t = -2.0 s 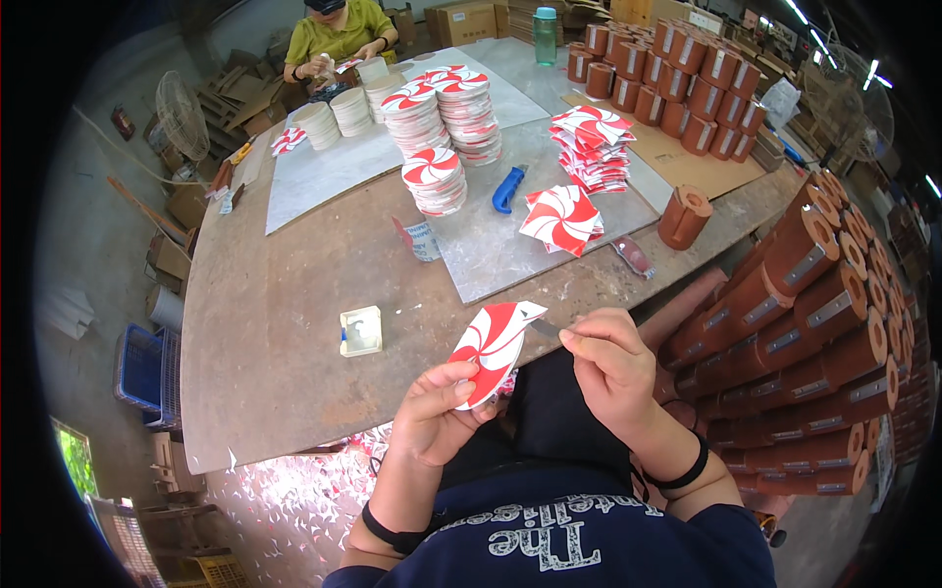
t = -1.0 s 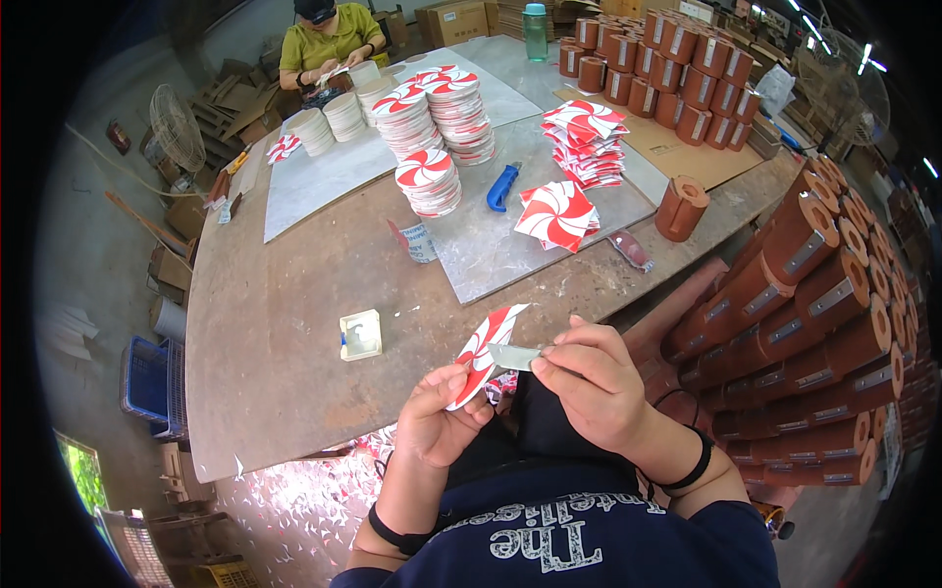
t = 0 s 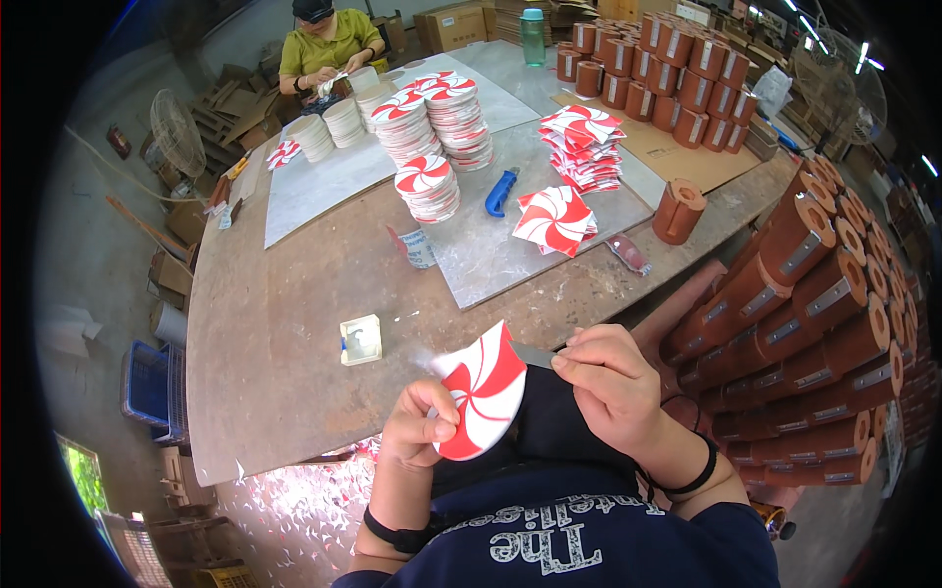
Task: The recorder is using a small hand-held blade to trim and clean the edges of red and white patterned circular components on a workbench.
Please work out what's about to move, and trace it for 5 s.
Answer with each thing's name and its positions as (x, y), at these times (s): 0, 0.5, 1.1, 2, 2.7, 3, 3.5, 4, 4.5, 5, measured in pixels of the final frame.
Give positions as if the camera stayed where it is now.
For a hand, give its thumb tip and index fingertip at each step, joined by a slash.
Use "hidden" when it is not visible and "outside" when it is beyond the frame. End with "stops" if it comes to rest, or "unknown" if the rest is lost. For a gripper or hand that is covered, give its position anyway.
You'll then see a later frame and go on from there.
red and white swirl disc: (477, 394) (470, 379) (463, 354) (462, 338) stops
small metal blade: (536, 356) (566, 353) (510, 346) (547, 333) (465, 369) (468, 365) (484, 346) (489, 346) (494, 346) (491, 354)
left hand: (443, 430)/(446, 412) (461, 419)/(450, 339) (466, 369)/(398, 331) (441, 350)/(450, 337) (447, 360)/(456, 334) (437, 357)/(455, 334) (452, 362)/(458, 336) stops
right hand: (570, 373)/(562, 367) (579, 360)/(574, 351) (519, 352)/(519, 357) (545, 344)/(544, 331) (500, 387)/(492, 374) (504, 384)/(493, 370) (519, 367)/(510, 350) unknown

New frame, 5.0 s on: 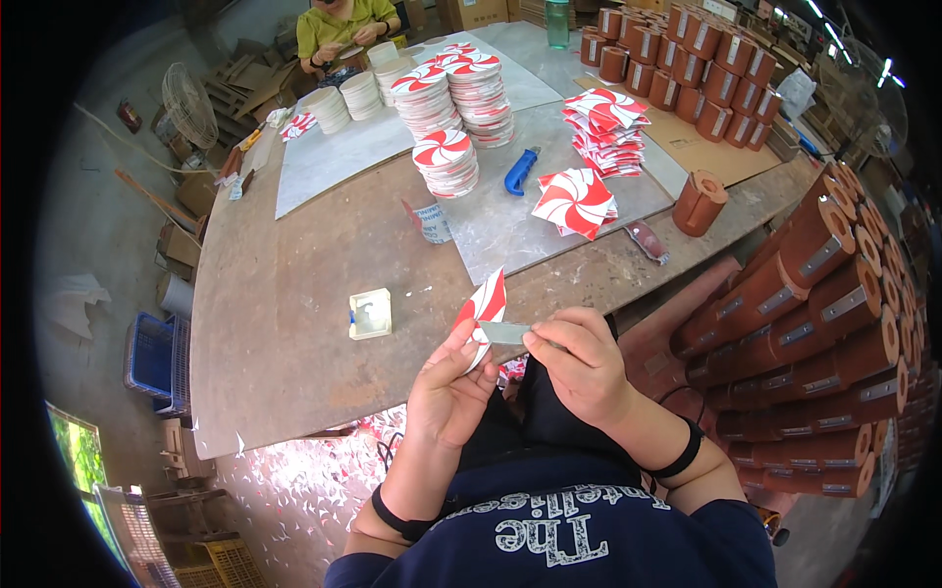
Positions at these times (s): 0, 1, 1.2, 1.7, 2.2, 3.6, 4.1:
small metal blade: (506, 334) (529, 315) (532, 319) (513, 343) (514, 339) (517, 330) (520, 332)
left hand: (465, 346)/(471, 319) (472, 358)/(479, 322) (471, 362)/(478, 328) (465, 351)/(474, 343) (465, 355)/(469, 341) (461, 360)/(464, 351) (463, 358)/(465, 351)
right hand: (544, 357)/(534, 336) (570, 334)/(555, 320) (575, 336)/(559, 323) (554, 363)/(543, 344) (555, 361)/(546, 341) (563, 345)/(551, 334) (568, 343)/(554, 330)

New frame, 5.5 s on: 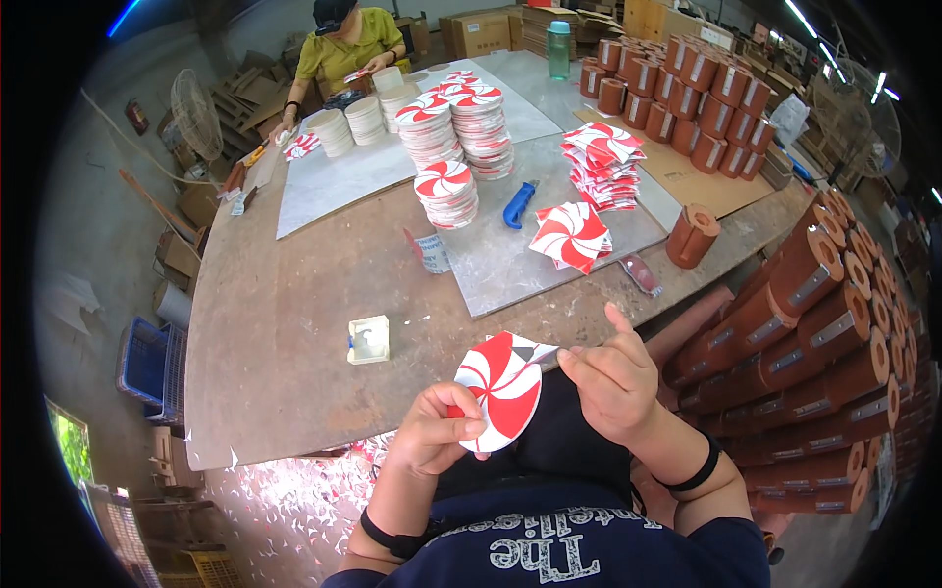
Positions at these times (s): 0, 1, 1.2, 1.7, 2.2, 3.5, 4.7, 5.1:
red and white swirl disc: (495, 391) (464, 352) (462, 347) (474, 354) (473, 355) (475, 358) (483, 360) (483, 364)
small metal blade: (536, 356) (483, 388) (507, 394) (490, 376) (487, 372) (501, 365) (504, 369) (520, 359)
left hand: (475, 426)/(472, 414) (476, 395)/(475, 375) (470, 380)/(474, 361) (461, 372)/(471, 355) (467, 378)/(472, 352) (466, 379)/(473, 357) (468, 382)/(479, 358) (468, 390)/(479, 359)
right hand: (577, 365)/(566, 357) (493, 406)/(498, 406) (516, 410)/(520, 407) (523, 398)/(511, 387) (517, 393)/(506, 382) (533, 388)/(522, 371) (540, 393)/(525, 380) (549, 380)/(541, 363)

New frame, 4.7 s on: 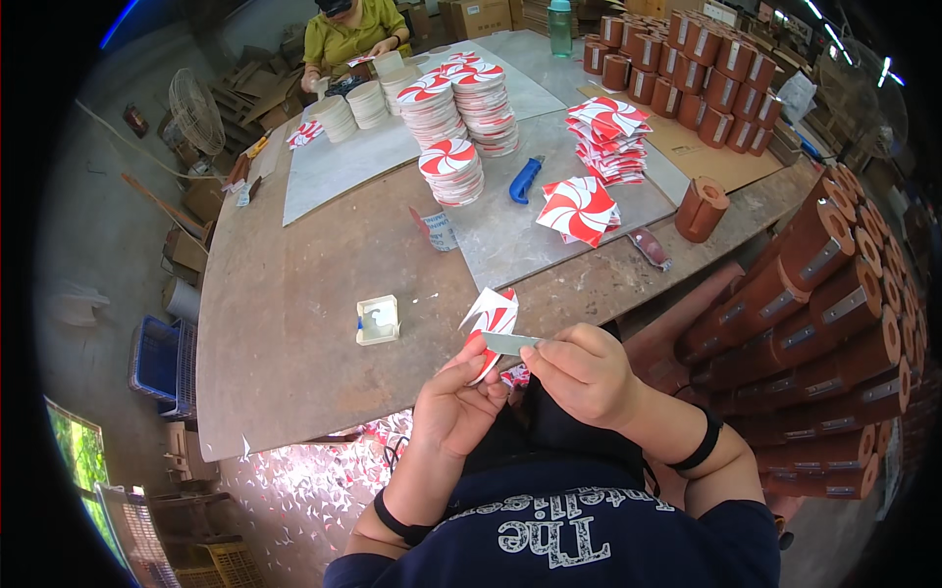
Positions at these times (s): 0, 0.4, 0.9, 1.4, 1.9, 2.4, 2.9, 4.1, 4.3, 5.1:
small metal blade: (511, 344) (527, 333) (526, 337) (521, 347) (533, 337) (539, 329) (528, 347) (514, 376) (508, 371) (531, 347)
right hand: (548, 368)/(533, 354) (557, 355)/(549, 336) (559, 357)/(547, 345) (557, 366)/(546, 354) (566, 358)/(553, 346) (565, 355)/(556, 339) (557, 372)/(548, 353) (545, 396)/(537, 383) (537, 395)/(530, 382) (556, 374)/(549, 356)

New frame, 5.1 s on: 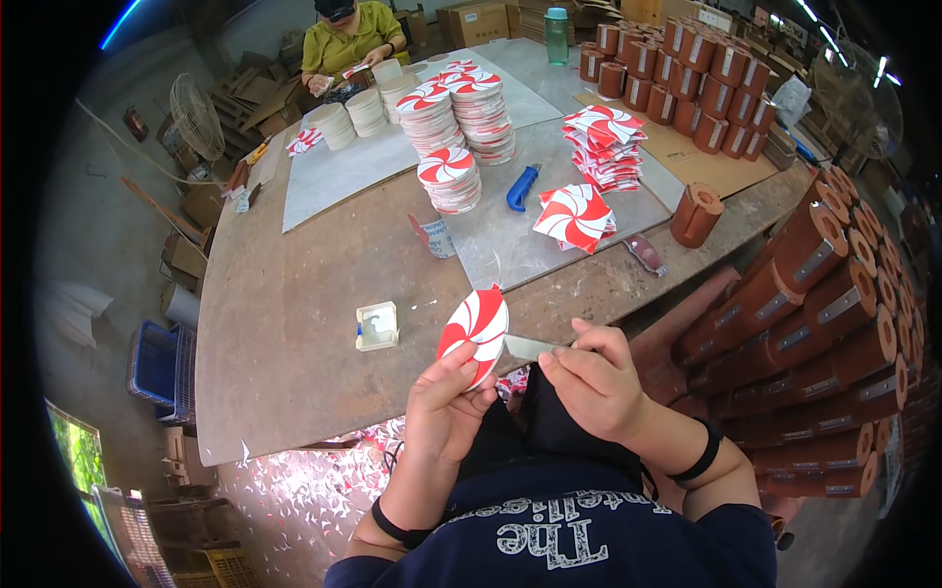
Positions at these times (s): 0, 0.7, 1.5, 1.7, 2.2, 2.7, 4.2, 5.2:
red and white swirl disc: (473, 338) (479, 341) (495, 349) (493, 346) (476, 335) (473, 330) (484, 336) (489, 341)
small metal blade: (530, 350) (521, 357) (552, 358) (535, 360) (536, 356) (546, 352) (493, 356) (524, 337)
left hand: (465, 365)/(473, 345) (467, 367)/(477, 345) (507, 389)/(491, 347) (505, 387)/(484, 337) (477, 360)/(481, 342) (457, 349)/(463, 331) (468, 358)/(476, 334) (469, 360)/(480, 338)
right hand: (554, 377)/(548, 359) (545, 386)/(535, 370) (563, 352)/(560, 354) (545, 360)/(544, 362) (545, 356)/(542, 359) (551, 366)/(552, 352) (526, 373)/(513, 363) (556, 352)/(541, 343)

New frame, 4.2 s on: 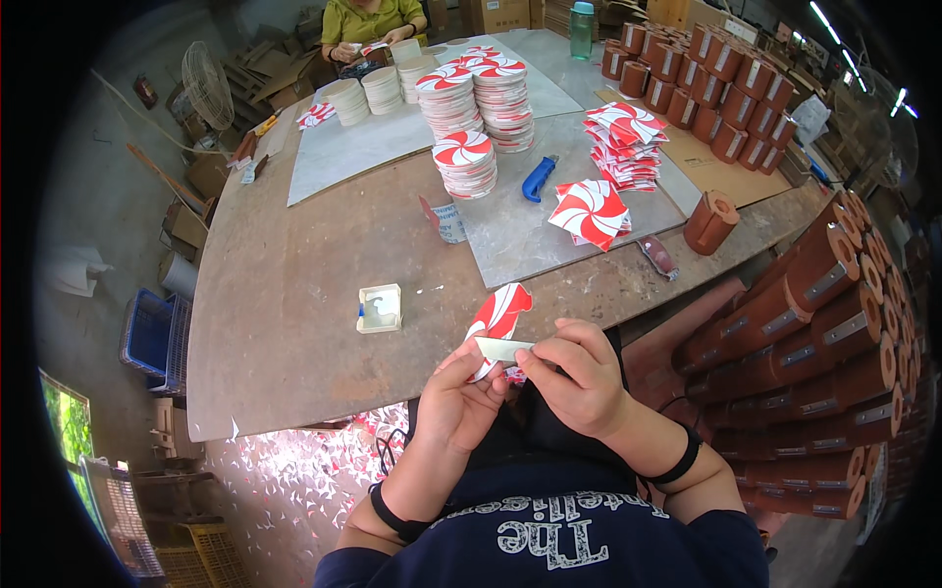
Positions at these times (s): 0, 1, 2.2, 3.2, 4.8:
red and white swirl disc: (493, 328) (499, 333) (509, 353) (503, 364) (506, 373)
small metal blade: (503, 350) (537, 333) (542, 367) (546, 368) (572, 350)
left hand: (475, 350)/(485, 325) (477, 352)/(489, 330) (479, 371)/(492, 359) (476, 382)/(486, 371) (475, 391)/(487, 376)
right hand: (535, 369)/(524, 358) (567, 350)/(555, 339) (577, 376)/(572, 373) (581, 381)/(577, 378) (600, 371)/(599, 360)

